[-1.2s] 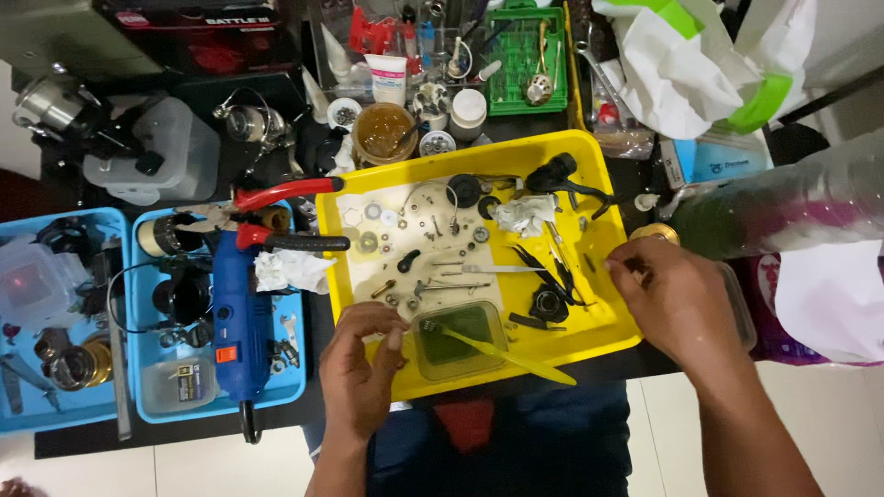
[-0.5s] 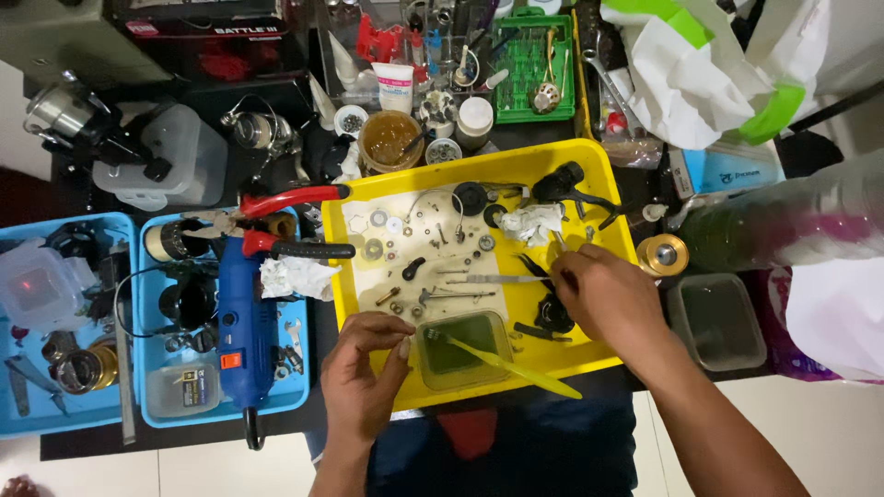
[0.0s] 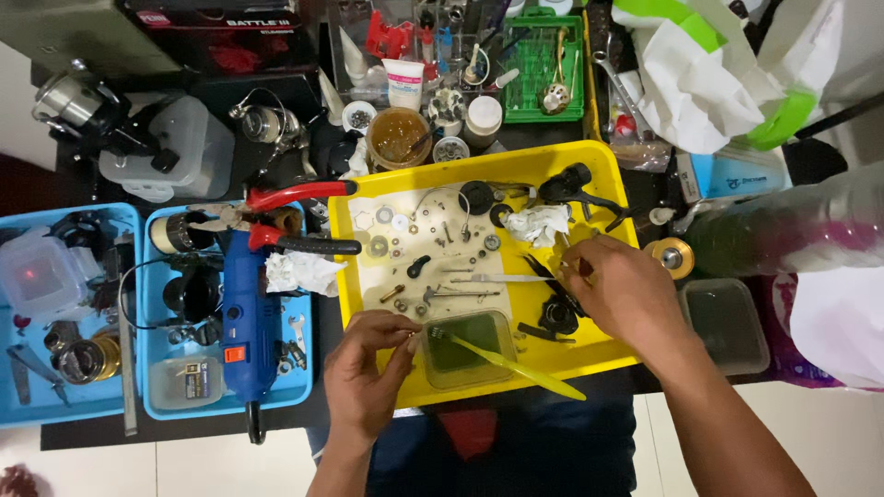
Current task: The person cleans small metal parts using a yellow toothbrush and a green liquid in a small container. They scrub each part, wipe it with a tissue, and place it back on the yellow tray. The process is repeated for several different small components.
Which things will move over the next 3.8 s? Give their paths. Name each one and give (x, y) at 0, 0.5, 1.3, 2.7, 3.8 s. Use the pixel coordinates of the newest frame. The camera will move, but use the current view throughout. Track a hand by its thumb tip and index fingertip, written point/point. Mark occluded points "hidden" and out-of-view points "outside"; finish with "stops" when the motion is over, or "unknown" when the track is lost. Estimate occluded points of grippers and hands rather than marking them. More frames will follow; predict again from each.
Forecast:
small metal part: (418, 331) (413, 331) (433, 336) (445, 337) (431, 339)
thin metal pick tool: (566, 262) (561, 264) (452, 335) (373, 402) hidden
left hand: (413, 342)/(398, 346) (406, 339)/(404, 327) (426, 345)/(416, 326) (449, 346)/(440, 338) (434, 348)/(425, 339)
right hand: (568, 272)/(566, 263) (568, 275)/(571, 262) (476, 333)/(474, 319) (461, 353)/(446, 338) (471, 398)/(451, 346)

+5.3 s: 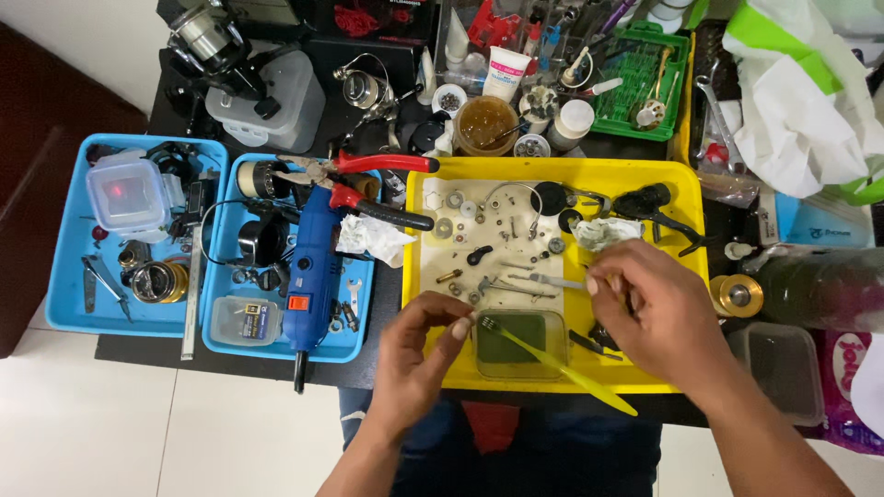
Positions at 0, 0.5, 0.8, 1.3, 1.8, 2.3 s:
left hand: (464, 324)/(468, 318) (462, 327)/(467, 321) (472, 329)/(473, 318) (477, 328)/(494, 299) (489, 322)/(485, 295) (556, 259)/(555, 236)
right hand: (592, 287)/(589, 284) (550, 250)/(549, 247) (558, 264)/(556, 260) (572, 282)/(579, 281) (574, 259)/(583, 258) (613, 262)/(616, 258)

